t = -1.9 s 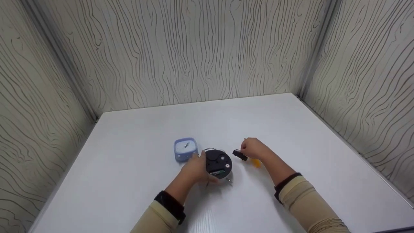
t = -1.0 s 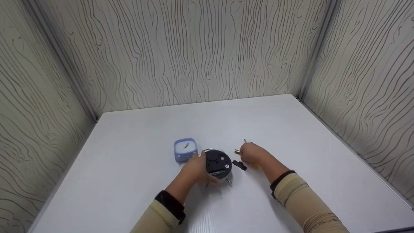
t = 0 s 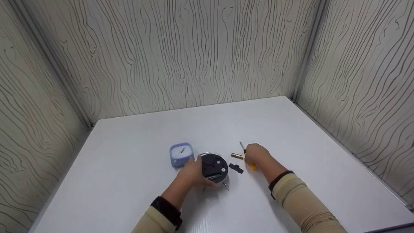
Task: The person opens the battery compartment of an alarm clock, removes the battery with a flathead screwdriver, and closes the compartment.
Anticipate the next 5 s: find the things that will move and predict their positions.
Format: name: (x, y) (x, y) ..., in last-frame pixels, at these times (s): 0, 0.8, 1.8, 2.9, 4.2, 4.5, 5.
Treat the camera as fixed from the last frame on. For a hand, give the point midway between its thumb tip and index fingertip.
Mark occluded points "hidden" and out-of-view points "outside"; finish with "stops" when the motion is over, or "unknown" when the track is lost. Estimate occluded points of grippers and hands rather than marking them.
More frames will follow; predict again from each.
yellow-handled screwdriver: (249, 159) (245, 150) (217, 146) (200, 147) (191, 155) (192, 159) (192, 163)
right hand: (253, 166) (251, 159) (221, 158) (218, 160) (226, 163) stops

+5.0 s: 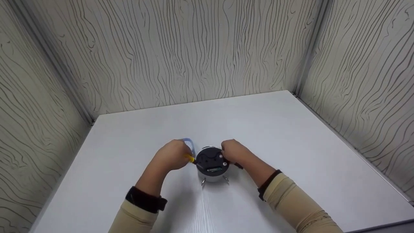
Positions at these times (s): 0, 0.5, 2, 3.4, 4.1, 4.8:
yellow-handled screwdriver: (192, 159) (195, 159) (190, 162) (185, 167) (184, 169) (183, 165)
left hand: (194, 165) (197, 167) (194, 168) (188, 175) (188, 177) (186, 174)

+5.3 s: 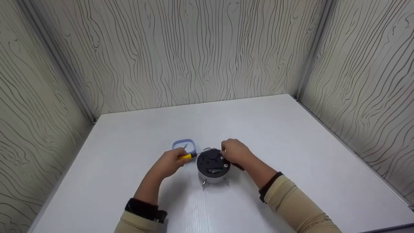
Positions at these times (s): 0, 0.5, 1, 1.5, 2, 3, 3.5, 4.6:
yellow-handled screwdriver: (188, 157) (195, 148) (198, 143) (205, 143) (230, 135) (252, 147) (251, 153) (252, 155)
left hand: (193, 165) (203, 157) (207, 150) (215, 149) (215, 154) (213, 170) stops
right hand: (227, 158) (209, 155) (207, 160) (215, 157) (235, 149) (259, 159) (260, 164) (248, 156)

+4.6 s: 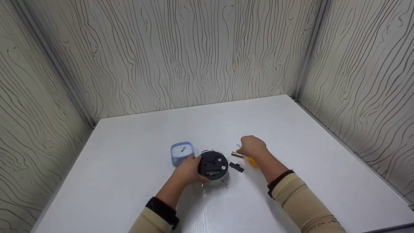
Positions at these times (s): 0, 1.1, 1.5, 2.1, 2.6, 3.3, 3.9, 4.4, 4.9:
right hand: (246, 157) (212, 180) (211, 180) (213, 179) (213, 180) (212, 179) (212, 179) (212, 179) (214, 175)

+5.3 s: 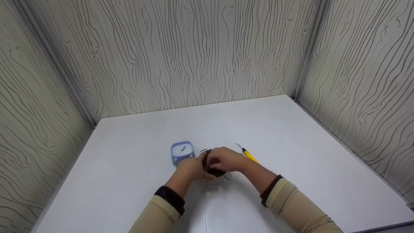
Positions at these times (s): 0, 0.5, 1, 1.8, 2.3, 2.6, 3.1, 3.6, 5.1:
dark green AA battery: (214, 166) (214, 164) (212, 160) (218, 153) (231, 148) (235, 150) (235, 153) hidden hidden
right hand: (214, 172) (215, 170) (208, 165) (218, 155) (231, 150) (238, 153) (241, 163) (240, 164) (240, 167)

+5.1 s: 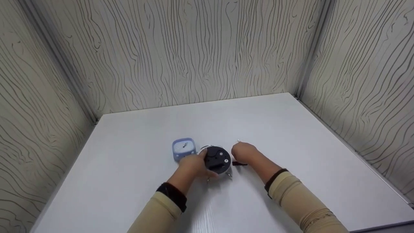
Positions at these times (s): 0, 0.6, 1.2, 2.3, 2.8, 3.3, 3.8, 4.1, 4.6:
black battery cover: (239, 163) (233, 157) (224, 143) (216, 167) stops
right hand: (242, 164) (241, 160) (227, 149) (220, 174) (219, 174) (221, 176) (223, 175) stops

